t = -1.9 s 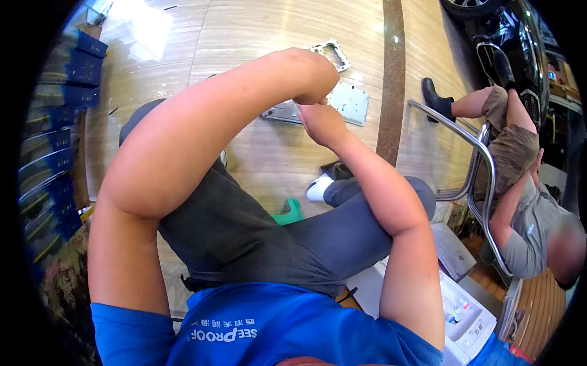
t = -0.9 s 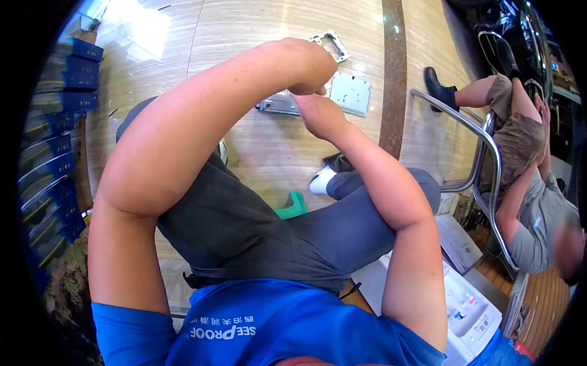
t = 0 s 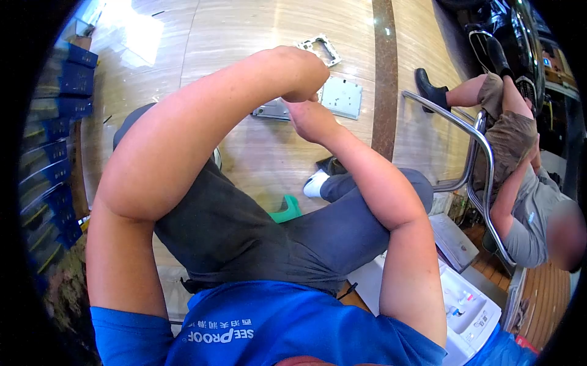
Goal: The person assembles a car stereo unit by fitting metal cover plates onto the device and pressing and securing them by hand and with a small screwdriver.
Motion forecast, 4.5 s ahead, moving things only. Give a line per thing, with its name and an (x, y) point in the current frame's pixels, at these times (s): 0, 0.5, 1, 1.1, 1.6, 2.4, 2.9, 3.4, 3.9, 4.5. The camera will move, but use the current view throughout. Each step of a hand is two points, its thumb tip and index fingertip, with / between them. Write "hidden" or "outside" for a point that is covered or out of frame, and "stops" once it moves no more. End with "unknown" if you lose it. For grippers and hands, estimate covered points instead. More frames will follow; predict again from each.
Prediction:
left hand: (308, 97)/(300, 87) (310, 96)/(300, 86) (307, 97)/(311, 81) (304, 93)/(312, 80) (314, 108)/(325, 83) (308, 109)/(310, 94) (300, 114)/(301, 103) (301, 114)/(304, 103) (293, 70)/(292, 54) (296, 82)/(291, 73)
right hand: (297, 111)/(287, 104) (295, 111)/(286, 105) (292, 111)/(285, 105) (286, 110)/(279, 102) (282, 107)/(276, 101) (286, 113)/(278, 106) (291, 115)/(284, 105) (291, 115)/(284, 106) (346, 115)/(336, 103) (485, 346)/(499, 363)

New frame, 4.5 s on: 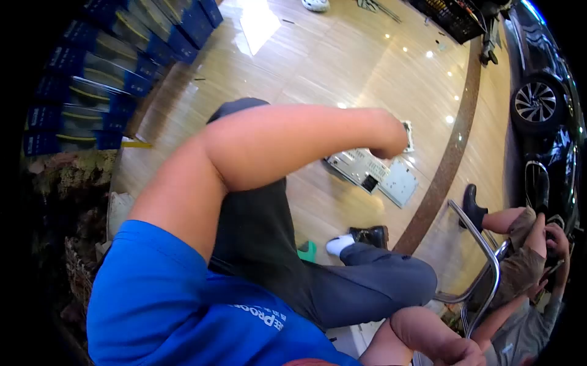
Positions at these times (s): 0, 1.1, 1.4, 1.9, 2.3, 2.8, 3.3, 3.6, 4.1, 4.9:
small green-handled screwdriver: hidden hidden hidden hidden hidden (493, 259) (467, 192) (458, 189) (452, 182) (453, 181)
left hand: (383, 159)/(382, 150) (384, 157)/(382, 145) (385, 158)/(383, 145) (383, 159)/(379, 147) (384, 162)/(377, 148) (385, 162)/(384, 148) (381, 155)/(388, 141) (378, 153)/(387, 140) (377, 154)/(388, 139) (382, 171)/(397, 154)
right hand: outside outside outside outside outside (485, 260)/(499, 252) (460, 197)/(463, 191) (453, 192)/(451, 184) (446, 187)/(445, 179) (447, 194)/(448, 185)

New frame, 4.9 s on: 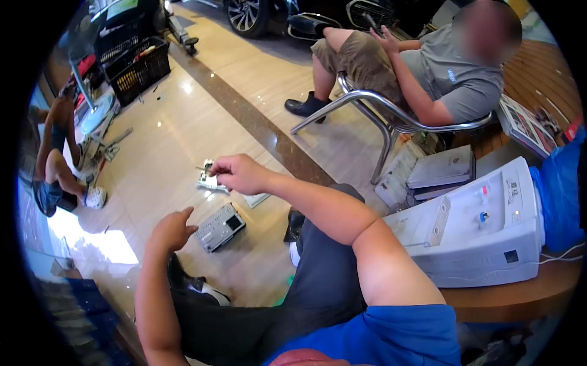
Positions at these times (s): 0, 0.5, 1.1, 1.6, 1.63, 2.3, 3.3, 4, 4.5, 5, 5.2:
small green-handled screwdriver: (209, 171) (212, 174) (208, 180) (210, 186) (211, 185) (209, 187) (269, 165) hidden hidden (257, 205) (259, 203)
left hand: (195, 230)/(190, 210) (198, 228)/(193, 208) (198, 230)/(192, 211) (199, 231)/(194, 213) (199, 231)/(193, 213) (201, 228)/(197, 210) (203, 235)/(197, 221) (209, 241)/(205, 226) (211, 245)/(204, 230) (211, 246)/(205, 236) (203, 245)/(200, 239)
right hand: (218, 179)/(212, 176) (219, 181)/(215, 179) (214, 190)/(214, 185) (214, 192)/(214, 188) (214, 192)/(214, 188) (214, 193)/(214, 189) (269, 179)/(270, 179) (257, 195)/(259, 193) stops

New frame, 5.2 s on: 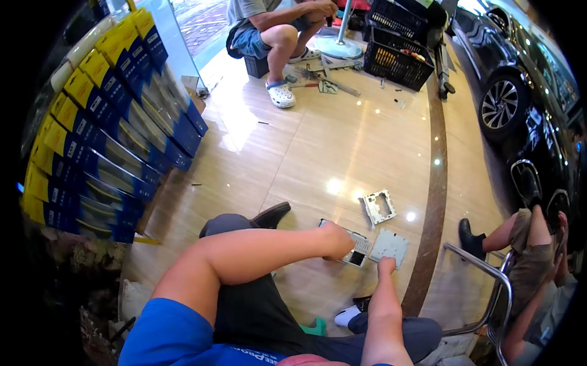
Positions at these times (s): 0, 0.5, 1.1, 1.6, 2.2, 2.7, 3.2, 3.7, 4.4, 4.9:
small green-handled screwdriver: (376, 261) (395, 214) (370, 237) (373, 233) (377, 229) hidden hidden hidden hidden hidden
left hand: (336, 257)/(338, 249) (360, 229)/(361, 219) (362, 229)/(361, 233) (361, 230)/(356, 236) (355, 215)/(351, 211) (349, 224)/(345, 220) (336, 223)/(339, 221) stops
right hand: (385, 256)/(387, 258) (394, 214)/(394, 213) (364, 243)/(370, 240) (362, 242)/(363, 239) (366, 232)/(365, 233) (321, 249)/(324, 248) (320, 244)/(324, 244) (325, 244)/(324, 243) (323, 242)/(322, 239) (320, 244)/(328, 242)

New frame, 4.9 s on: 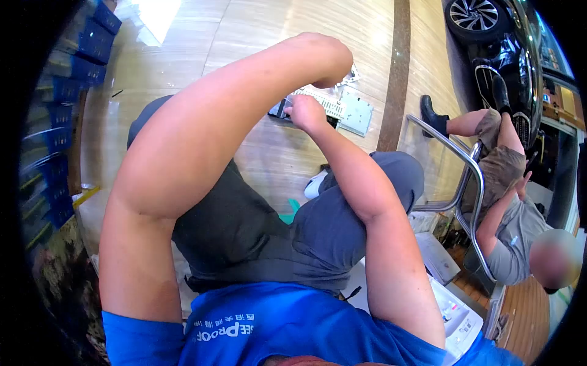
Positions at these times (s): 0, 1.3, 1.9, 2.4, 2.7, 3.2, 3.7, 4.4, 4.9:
small green-handled screwdriver: hidden (367, 92) (368, 109) (353, 104) (343, 106) (310, 112) (298, 112) (297, 112) hidden
left hand: (325, 77)/(323, 73) (292, 105)/(290, 91) (262, 140)/(271, 121) (265, 129)/(273, 121) (264, 125)/(271, 119) (251, 133)/(266, 127) (251, 136)/(264, 129) (255, 134)/(264, 129) (250, 139)/(276, 119)
right hand: (286, 112)/(294, 108) (370, 108)/(369, 90) (375, 117)/(372, 110) (361, 111)/(357, 106) (350, 114)/(346, 108) (319, 122)/(315, 116) (308, 119)/(303, 112) (308, 118)/(304, 114) (300, 116)/(300, 113)

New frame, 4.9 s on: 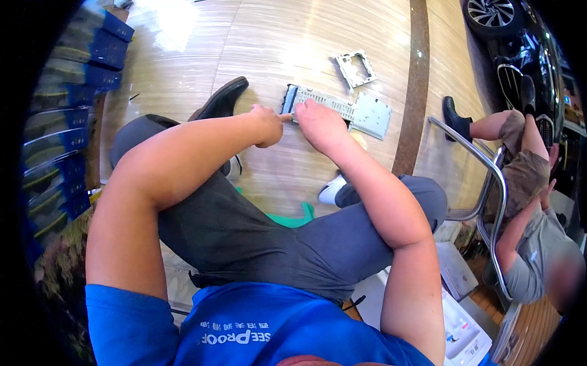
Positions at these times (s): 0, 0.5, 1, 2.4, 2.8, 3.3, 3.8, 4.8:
left hand: (256, 142)/(284, 121) (260, 139)/(269, 131) (260, 140)/(271, 132) stops
right hand: (303, 118)/(304, 115) (304, 119)/(293, 107) (297, 118)/(294, 111) (301, 118)/(291, 104) (301, 117)/(292, 103) (301, 117)/(297, 106) (304, 120)/(294, 104) (308, 121)/(294, 99)

